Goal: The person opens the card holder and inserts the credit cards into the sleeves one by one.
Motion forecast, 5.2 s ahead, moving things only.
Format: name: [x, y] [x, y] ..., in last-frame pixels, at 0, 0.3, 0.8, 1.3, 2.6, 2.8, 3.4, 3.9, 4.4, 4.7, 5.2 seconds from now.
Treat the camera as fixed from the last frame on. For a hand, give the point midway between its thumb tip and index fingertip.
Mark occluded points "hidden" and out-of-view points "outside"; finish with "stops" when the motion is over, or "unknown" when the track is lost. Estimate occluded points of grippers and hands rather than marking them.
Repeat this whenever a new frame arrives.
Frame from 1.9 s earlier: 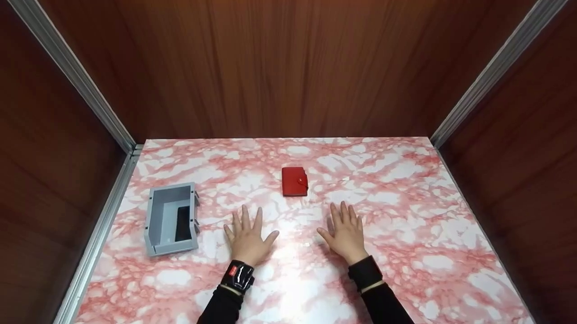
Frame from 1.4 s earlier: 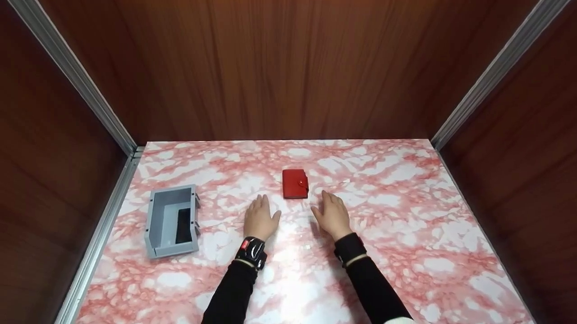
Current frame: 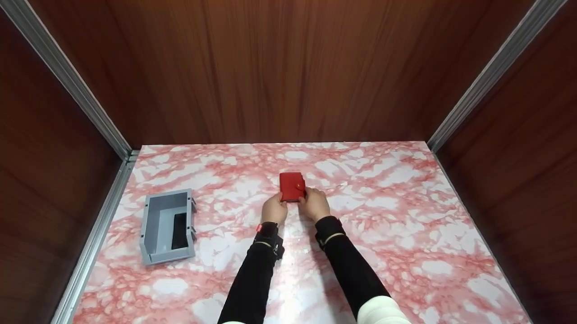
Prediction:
red card holder: [292, 186] [291, 190] [291, 200] [293, 212] [296, 234] [296, 235] [296, 239] stops
left hand: [289, 195] [288, 196] [287, 204] [288, 216] [291, 239] [291, 241] [290, 244] stops
right hand: [307, 190] [308, 192] [309, 199] [310, 213] [315, 234] [315, 236] [315, 239] [315, 238] [310, 236] stops

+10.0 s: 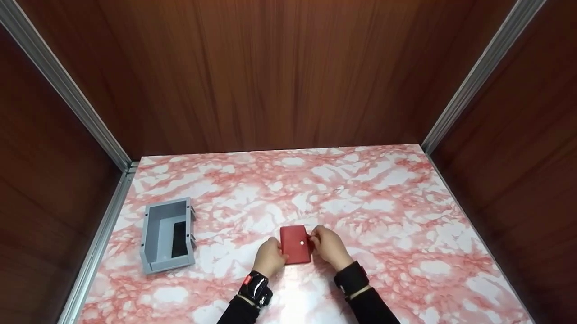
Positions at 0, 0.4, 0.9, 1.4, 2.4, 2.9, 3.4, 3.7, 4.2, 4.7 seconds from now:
red card holder: [295, 245] [295, 244] [296, 244] [296, 244] [295, 244] [296, 243] [304, 238] stops
left hand: [289, 250] [289, 250] [289, 250] [289, 250] [288, 250] [292, 239] [308, 232] stops

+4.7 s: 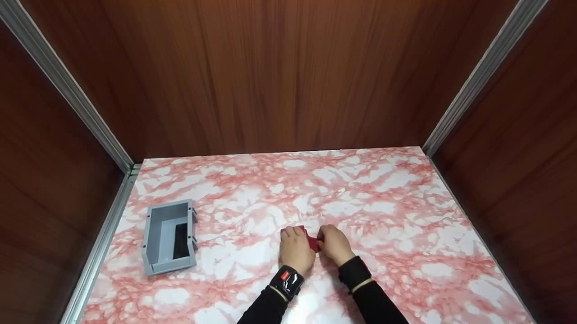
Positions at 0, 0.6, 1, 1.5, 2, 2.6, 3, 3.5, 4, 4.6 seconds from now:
red card holder: [308, 240] [306, 242] [302, 245] [296, 247] [289, 247] [286, 247] stops
left hand: [307, 237] [305, 235] [298, 234] [287, 236] [274, 239] [266, 243] [262, 244] stops

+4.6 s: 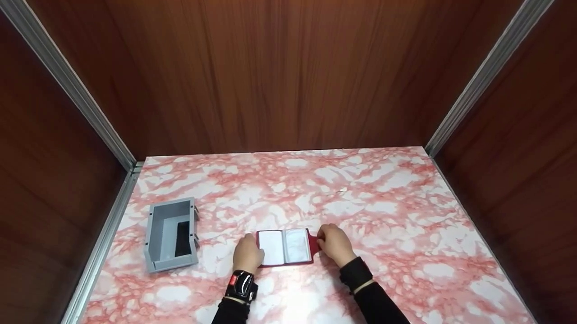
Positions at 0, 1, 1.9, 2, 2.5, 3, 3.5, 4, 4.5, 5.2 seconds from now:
right hand: [323, 236] [311, 229] [309, 230] [308, 230] [307, 232] [303, 234] [295, 240] [288, 243] stops

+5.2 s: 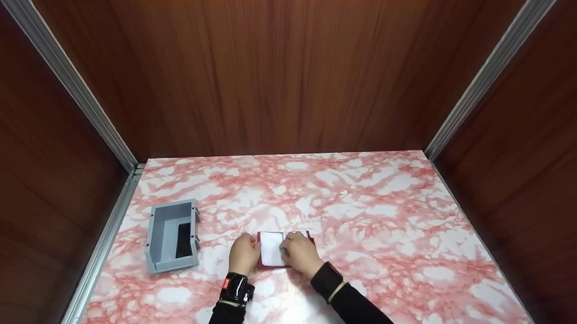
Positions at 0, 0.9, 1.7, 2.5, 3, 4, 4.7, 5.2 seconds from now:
left hand: [261, 240] [263, 245] [262, 247] [251, 232] [221, 221] [177, 231] [185, 237] [185, 235]

